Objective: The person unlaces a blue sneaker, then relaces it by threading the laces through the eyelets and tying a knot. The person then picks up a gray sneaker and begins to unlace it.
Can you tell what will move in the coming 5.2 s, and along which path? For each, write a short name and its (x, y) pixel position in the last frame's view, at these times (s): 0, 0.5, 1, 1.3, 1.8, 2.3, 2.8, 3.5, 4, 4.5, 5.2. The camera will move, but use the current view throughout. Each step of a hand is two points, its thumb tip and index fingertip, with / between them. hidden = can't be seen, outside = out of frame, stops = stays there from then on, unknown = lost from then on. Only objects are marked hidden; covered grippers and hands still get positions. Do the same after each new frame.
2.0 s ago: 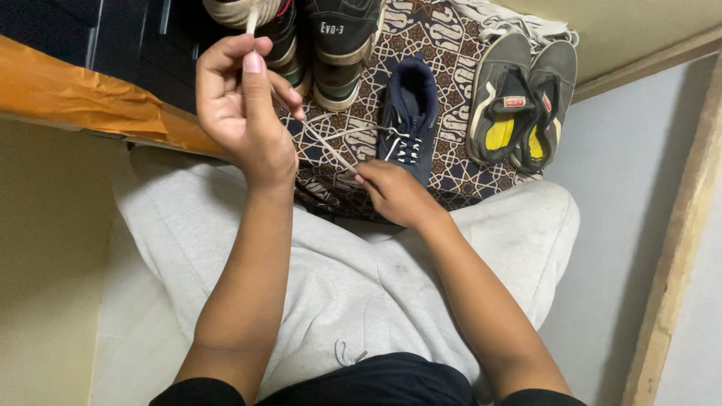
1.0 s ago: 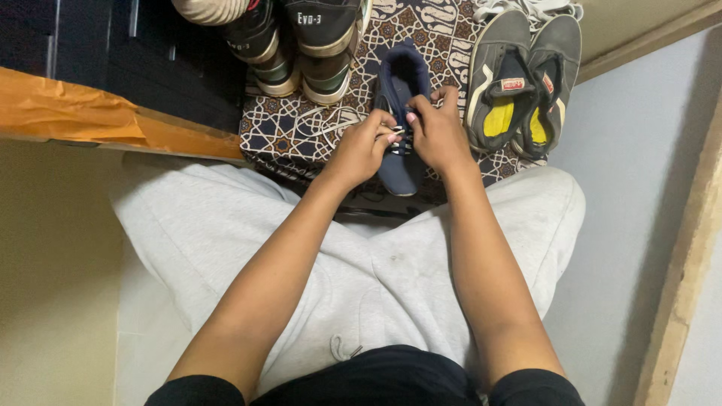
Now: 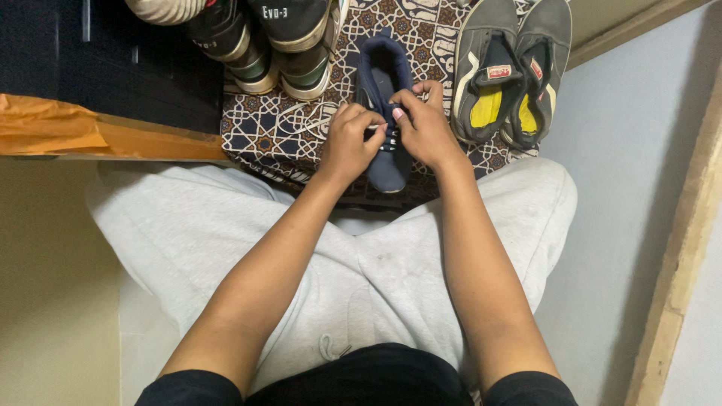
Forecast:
white shoelace: (387, 136) (389, 134) (387, 136) (388, 125) (389, 125) (384, 124) (381, 123) (384, 126) (396, 133) (387, 133) (385, 134)
left hand: (384, 129)/(381, 124) (386, 127)/(378, 118) (385, 127)/(382, 115) (358, 119)/(359, 104) (352, 130)/(349, 121) (340, 127)/(340, 123) (320, 108)/(319, 103) (362, 117)/(359, 97) (389, 119)/(388, 91) (388, 127)/(385, 102) (384, 122)/(380, 105)
right hand: (396, 113)/(394, 103) (413, 118)/(415, 109) (394, 129)/(403, 127) (433, 108)/(437, 111) (515, 77)/(526, 78) (435, 120)/(438, 129) (484, 121)/(485, 135) (502, 94)/(497, 98) (427, 115)/(427, 118) (396, 121)/(406, 108) (398, 135)/(398, 134)

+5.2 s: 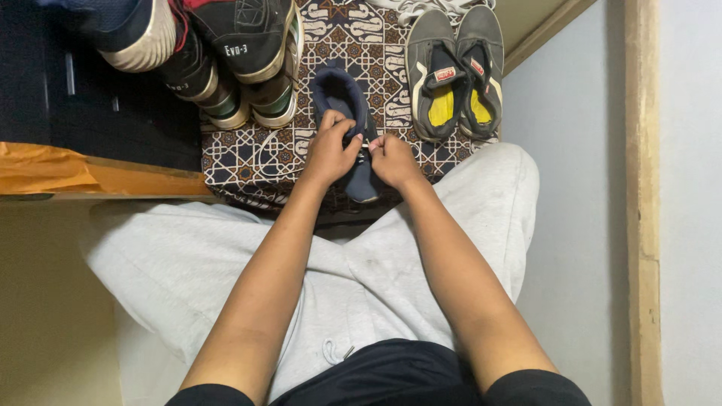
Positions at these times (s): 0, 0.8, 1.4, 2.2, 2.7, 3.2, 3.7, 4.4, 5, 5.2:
white shoelace: (363, 150) (364, 149) (363, 149) (364, 146) (391, 151) (392, 153) (391, 153) (388, 153) (358, 151) (357, 151)
right hand: (375, 148)/(375, 147) (370, 145)/(366, 151) (366, 144)/(360, 150) (364, 143)/(360, 148) (364, 143)/(360, 146) (363, 145)/(360, 149) (358, 147)/(360, 148) (358, 142)/(358, 144) (360, 136)/(366, 136) (365, 134)/(369, 134)

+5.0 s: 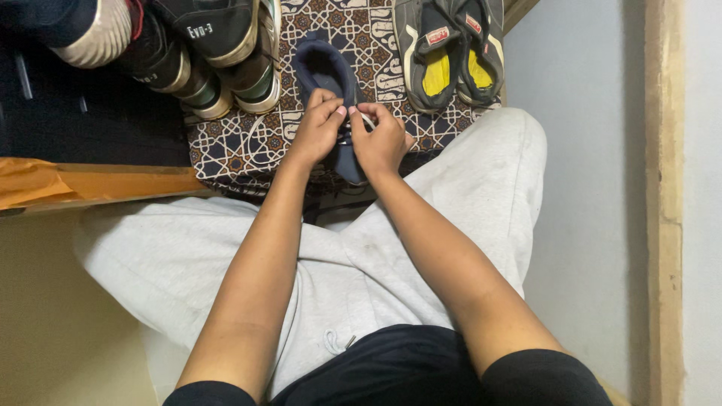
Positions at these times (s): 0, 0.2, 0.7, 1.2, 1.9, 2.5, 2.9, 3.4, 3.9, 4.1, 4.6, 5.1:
navy blue sneaker: (336, 106) (339, 109) (342, 109) (337, 119) stops
white shoelace: (352, 129) (350, 129) (360, 122) (358, 122) (338, 138) (340, 132) (337, 133) (327, 132) (333, 129) (335, 134) (337, 136) (349, 138)
left hand: (344, 111)/(345, 106) (345, 109)/(346, 103) (348, 109)/(347, 103) (342, 123)/(343, 116) (320, 135)/(313, 130) (307, 132)/(303, 131) (301, 128)/(298, 133) (310, 123)/(311, 115) (268, 122)/(282, 109) (309, 121)/(321, 131) (327, 115)/(332, 103) (323, 125)/(315, 101)
right hand: (352, 112)/(359, 111) (357, 109)/(362, 109) (397, 67)/(395, 70) (555, 31)/(547, 21) (360, 124)/(366, 106) (386, 111)/(390, 108) (371, 97)/(376, 92) (335, 132)/(338, 123) (374, 124)/(383, 119) (365, 123)/(363, 105) (386, 64)/(376, 76) (410, 143)/(424, 149)

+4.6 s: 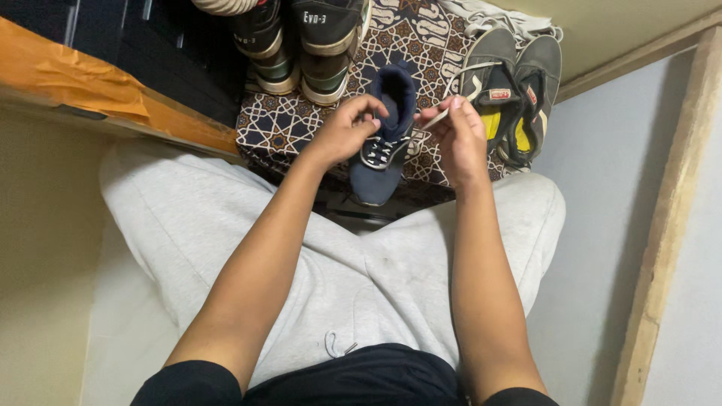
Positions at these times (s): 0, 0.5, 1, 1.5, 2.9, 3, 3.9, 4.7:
white shoelace: (386, 148) (386, 153) (387, 158) (415, 124) (405, 122) (404, 121) (395, 121) (392, 128)
left hand: (381, 126)/(389, 118) (373, 134)/(375, 111) (369, 136)/(377, 121) (388, 129)/(383, 118) (380, 130)/(389, 118) (380, 130)/(388, 117) (379, 125)/(387, 115) (382, 138)/(390, 121)
right hand: (454, 101)/(440, 108) (439, 175)/(450, 184) (439, 135)/(442, 137) (432, 134)/(430, 128) (406, 128)/(410, 105) (406, 130)/(408, 106) (400, 127)/(404, 115) (394, 128)/(398, 124)

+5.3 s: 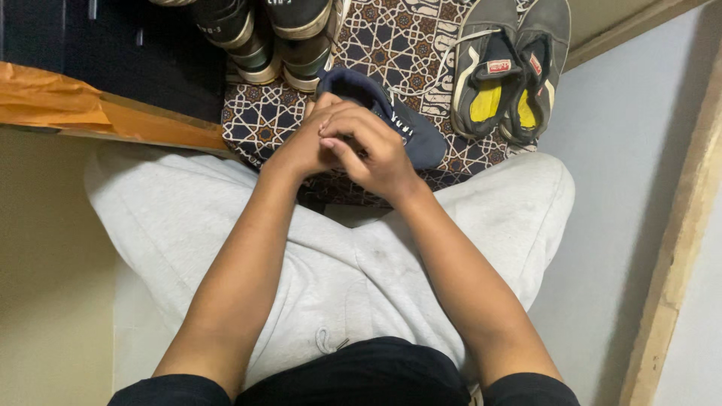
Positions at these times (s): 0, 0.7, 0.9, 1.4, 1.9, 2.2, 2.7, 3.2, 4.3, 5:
white shoelace: (402, 126) (390, 139) (390, 139) (387, 135) (385, 133) (386, 131) (383, 131) (363, 118) (394, 136) (401, 127)
left hand: (355, 148)/(364, 128) (329, 105)/(322, 114) (360, 109)/(341, 90) (343, 96)/(339, 90) (356, 95)/(351, 81) (326, 99)/(325, 90) (322, 93)/(317, 80) (359, 90)/(371, 105) (400, 123)/(401, 120) (401, 121)/(402, 114)
right hand: (327, 141)/(329, 130) (414, 118)/(422, 109) (414, 119)/(415, 125) (418, 101)/(425, 111) (413, 113)/(422, 98) (434, 93)/(438, 80) (478, 63)/(471, 48) (359, 170)/(356, 166) (418, 115)/(420, 113) (413, 117)/(415, 116)

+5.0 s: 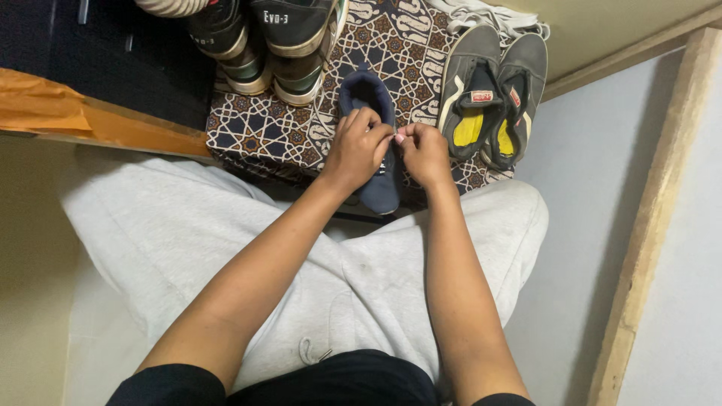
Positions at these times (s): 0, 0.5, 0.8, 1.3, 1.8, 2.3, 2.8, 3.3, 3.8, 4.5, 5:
white shoelace: (389, 147) (387, 144) (384, 151) (387, 145) (384, 144) (378, 144) (379, 174) (378, 142) (385, 141) (378, 143) (370, 142)
left hand: (389, 139)/(390, 133) (388, 139)/(387, 135) (391, 137)/(393, 124) (381, 161)/(374, 111) (368, 167)/(362, 118) (348, 143)/(356, 100) (368, 144)/(389, 136) (367, 139)/(385, 110) (357, 141)/(368, 124) (364, 132)/(357, 132) (362, 134)/(358, 131)
right hand: (401, 135)/(402, 134) (398, 133)/(400, 131) (396, 132)/(394, 136) (481, 116)/(469, 116) (585, 124)/(580, 116) (546, 94)/(546, 95) (368, 151)/(369, 141) (386, 133)/(381, 136) (542, 101)/(520, 95) (418, 109)/(417, 107) (372, 130)/(375, 124)

